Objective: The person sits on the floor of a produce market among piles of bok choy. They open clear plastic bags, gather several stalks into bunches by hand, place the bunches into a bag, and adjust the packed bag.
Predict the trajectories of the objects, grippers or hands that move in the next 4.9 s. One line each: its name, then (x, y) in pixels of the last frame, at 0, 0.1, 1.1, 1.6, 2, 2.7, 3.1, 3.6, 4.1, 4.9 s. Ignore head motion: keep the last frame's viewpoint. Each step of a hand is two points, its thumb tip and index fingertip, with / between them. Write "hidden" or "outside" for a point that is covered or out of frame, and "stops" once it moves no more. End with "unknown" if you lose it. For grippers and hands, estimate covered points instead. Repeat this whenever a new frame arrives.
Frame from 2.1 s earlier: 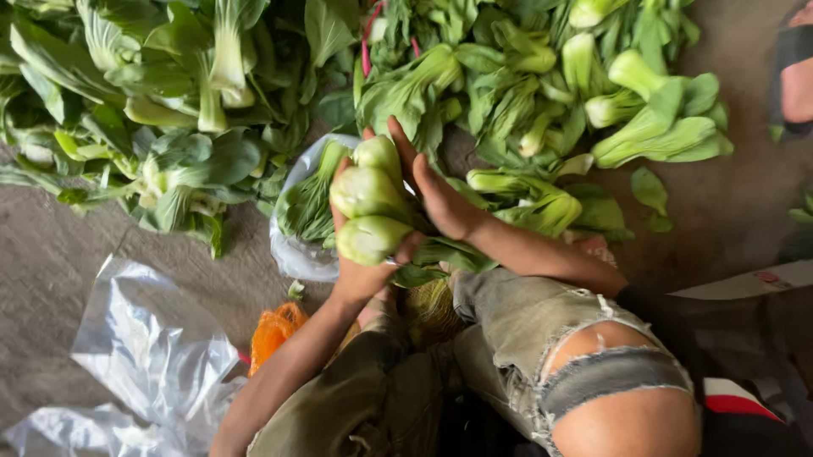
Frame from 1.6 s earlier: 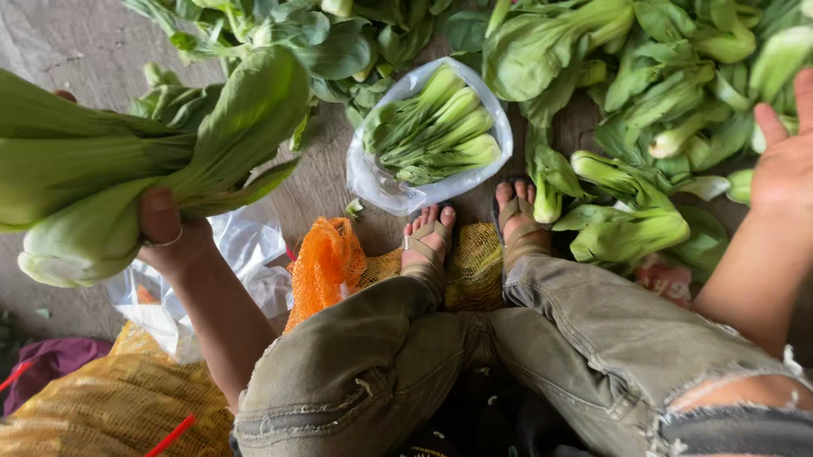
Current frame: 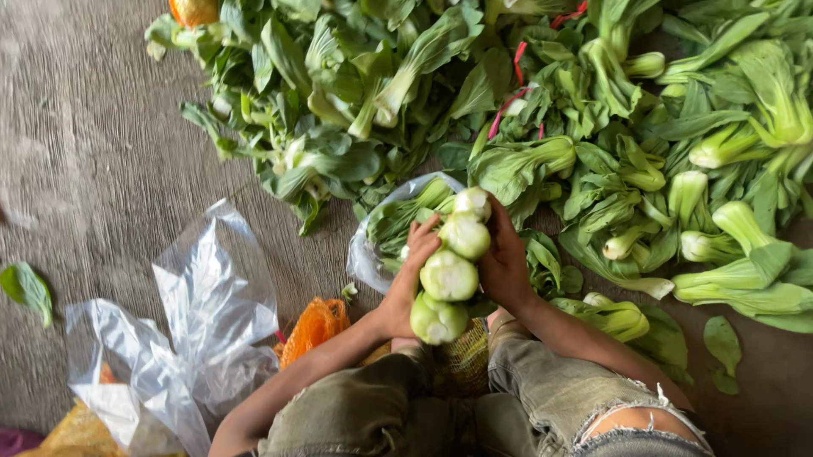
clear plastic bag with rolled rim: (400, 231) (400, 231) (400, 231) (431, 233) (431, 232) (428, 230) (427, 229) (421, 235) (422, 231) (429, 229)
bunch of bok choy: (453, 264) (454, 254) (497, 211) (399, 243) (408, 244) (407, 240) (403, 242) (406, 244) (409, 243) (411, 235)
left hand: (462, 324)/(439, 240) (472, 320)/(438, 221) (435, 296)/(422, 217) (376, 231)/(372, 225) (377, 225)/(372, 222) (358, 240)/(353, 240) (397, 278)/(402, 281) (383, 286)/(384, 291) (369, 262)/(370, 265) (351, 273)/(330, 248)
right hand: (472, 233)/(482, 189) (483, 232)/(485, 192) (499, 232)/(489, 191) (420, 244)/(384, 233) (437, 267)/(385, 238) (436, 266)/(372, 227) (432, 274)/(366, 235) (430, 273)/(367, 242) (430, 282)/(367, 249) (427, 269)/(382, 236)

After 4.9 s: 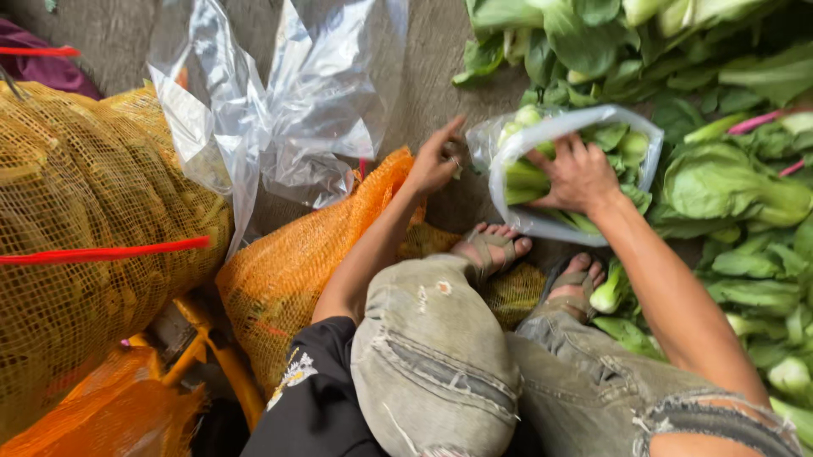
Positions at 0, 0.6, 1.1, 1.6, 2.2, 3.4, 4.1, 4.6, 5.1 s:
clear plastic bag with rolled rim: (569, 173) (573, 171) (563, 165) (576, 162) (581, 168) (554, 159) (526, 176) (530, 177) (534, 170)
bunch of bok choy: (553, 165) (548, 165) (572, 159) (576, 159) (575, 176) stops
left hand: (460, 155)/(461, 115) (457, 145)/(454, 139) (492, 180)/(479, 181) (501, 192)/(507, 179) (577, 208)/(601, 163) (574, 217)/(616, 180) (529, 210)/(565, 198) (531, 202)/(562, 196) (538, 197)/(570, 185)
right hand: (531, 207)/(523, 144) (528, 205)/(519, 141) (522, 199)/(519, 163) (505, 199)/(507, 170) (644, 220)/(669, 210) (637, 179)/(643, 178) (625, 196)/(627, 196) (604, 205)/(611, 195) (620, 148)/(617, 139)

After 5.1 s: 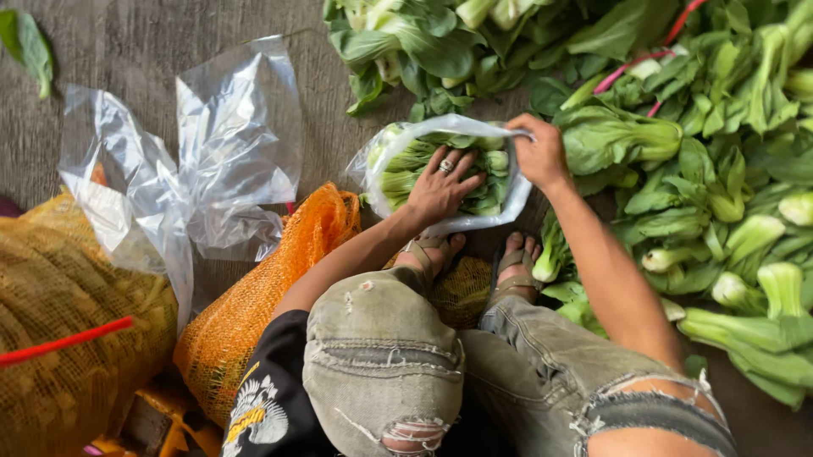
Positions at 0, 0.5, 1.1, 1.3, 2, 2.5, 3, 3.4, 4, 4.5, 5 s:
clear plastic bag with rolled rim: (445, 171) (477, 167) (478, 165) (479, 161) (489, 157) (478, 153) (471, 144) (482, 147) (480, 145) (475, 157) (481, 182)
bunch of bok choy: (432, 169) (432, 169) (432, 169) (432, 169) (448, 155) stops
left hand: (461, 194)/(484, 175) (417, 147)/(408, 127) (408, 130)/(397, 113) (435, 122)/(428, 111) (473, 216)/(463, 183) (500, 217)/(477, 179) (447, 237)/(442, 234) (457, 226)/(448, 224) (467, 221)/(449, 224) (468, 238)/(462, 236) (482, 271)/(476, 268)
right hand: (511, 131)/(505, 125) (552, 133)/(551, 131) (477, 149)/(474, 141) (446, 136)/(445, 125) (450, 134)/(457, 122) (438, 126)/(431, 112) (477, 167)/(468, 159) (455, 203)/(445, 187) (450, 187)/(444, 172) (447, 177)/(447, 167) (428, 214)/(440, 181)

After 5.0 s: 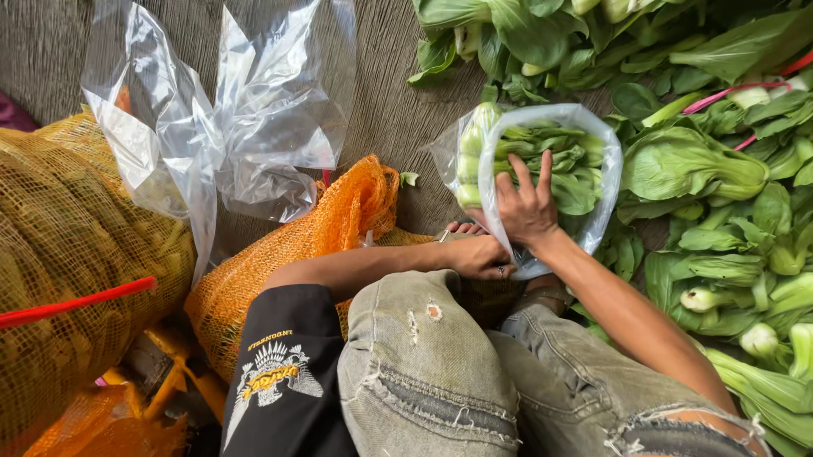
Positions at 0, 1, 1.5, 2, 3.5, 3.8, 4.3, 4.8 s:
clear plastic bag with rolled rim: (533, 184) (531, 182) (536, 180) (516, 170) (493, 145) stops
bunch of bok choy: (527, 168) (527, 168) (527, 168) (520, 170) (491, 142) stops
bunch of large bok choy: (775, 387) (775, 387) (775, 387) (775, 387) (775, 387) (775, 387) (783, 379) (770, 219)
left hand: (510, 273)/(503, 268) (438, 184)/(442, 175) (484, 173)/(460, 158) (418, 139)/(419, 133) (510, 124)/(515, 103) (504, 201)/(516, 194) (504, 218)/(515, 215) (639, 247)/(668, 182)
right hand: (469, 206)/(489, 173) (466, 206)/(491, 186) (615, 178)/(633, 172) (625, 180)/(627, 185) (630, 253)/(641, 241) (800, 350)/outside (782, 375)/(804, 390) (747, 245)/(760, 230)

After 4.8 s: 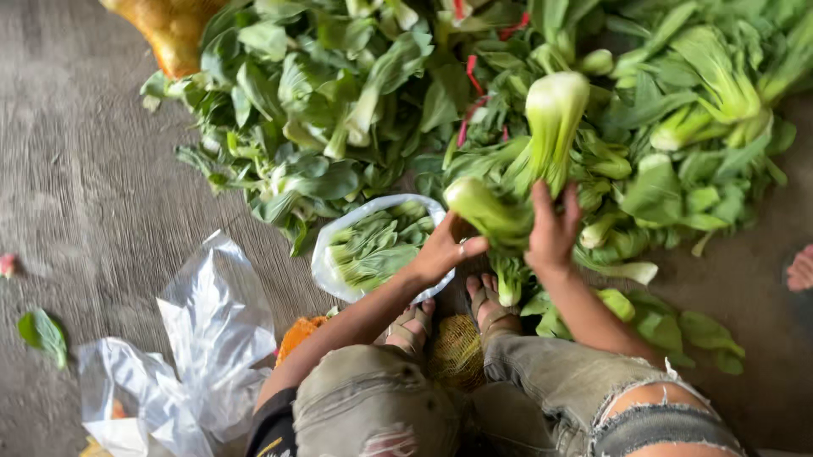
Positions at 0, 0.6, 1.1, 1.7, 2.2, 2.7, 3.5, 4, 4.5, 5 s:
bunch of large bok choy: (523, 171) (498, 265) (477, 251) (474, 248) (467, 229) (435, 242) (400, 254) (447, 254) (447, 250) (459, 254)
left hand: (481, 243)/(473, 193) (484, 310)/(488, 261) (476, 291)/(454, 214) (475, 276)/(447, 195) (469, 297)/(439, 189) (448, 288)/(423, 216) (413, 281)/(401, 232) (445, 330)/(442, 229) (444, 328)/(435, 230) (477, 296)/(437, 210)
right hand: (544, 190)/(548, 175) (493, 289)/(496, 228) (488, 303)/(503, 221) (474, 291)/(490, 216) (512, 275)/(500, 201) (501, 291)/(470, 214) (666, 215)/(716, 186) (472, 238)/(471, 177) (485, 228)/(476, 178) (491, 228)/(464, 182)

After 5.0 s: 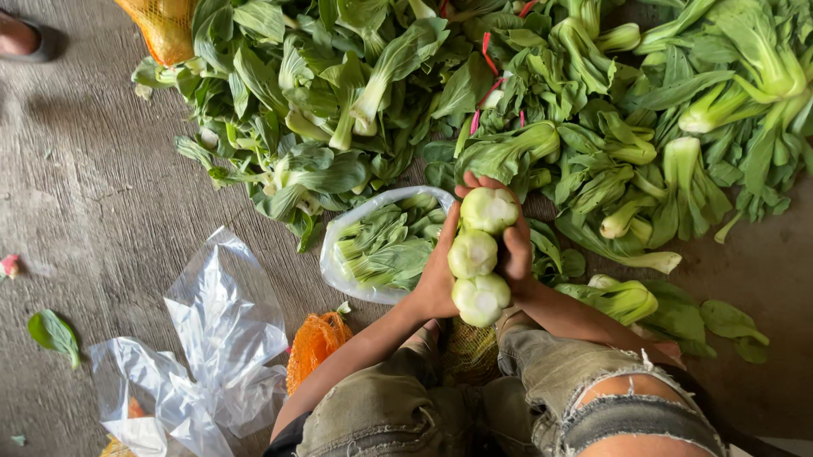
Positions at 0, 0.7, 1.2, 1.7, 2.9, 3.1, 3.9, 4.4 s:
bunch of large bok choy: (479, 254) (179, 307) (304, 251) (378, 288) (466, 251) (484, 258) (416, 243) (467, 247)
left hand: (497, 297)/(453, 204) (299, 277)/(287, 224) (299, 296)/(290, 252) (377, 332)/(382, 298) (482, 294)/(447, 202) (493, 290)/(450, 211) (454, 296)/(392, 203) (487, 311)/(446, 212)
right hand: (516, 228)/(484, 176) (607, 213)/(571, 210) (591, 215)/(575, 218) (671, 180)/(684, 175) (522, 222)/(472, 174) (528, 236)/(498, 159) (504, 235)/(530, 179) (532, 209)/(482, 175)

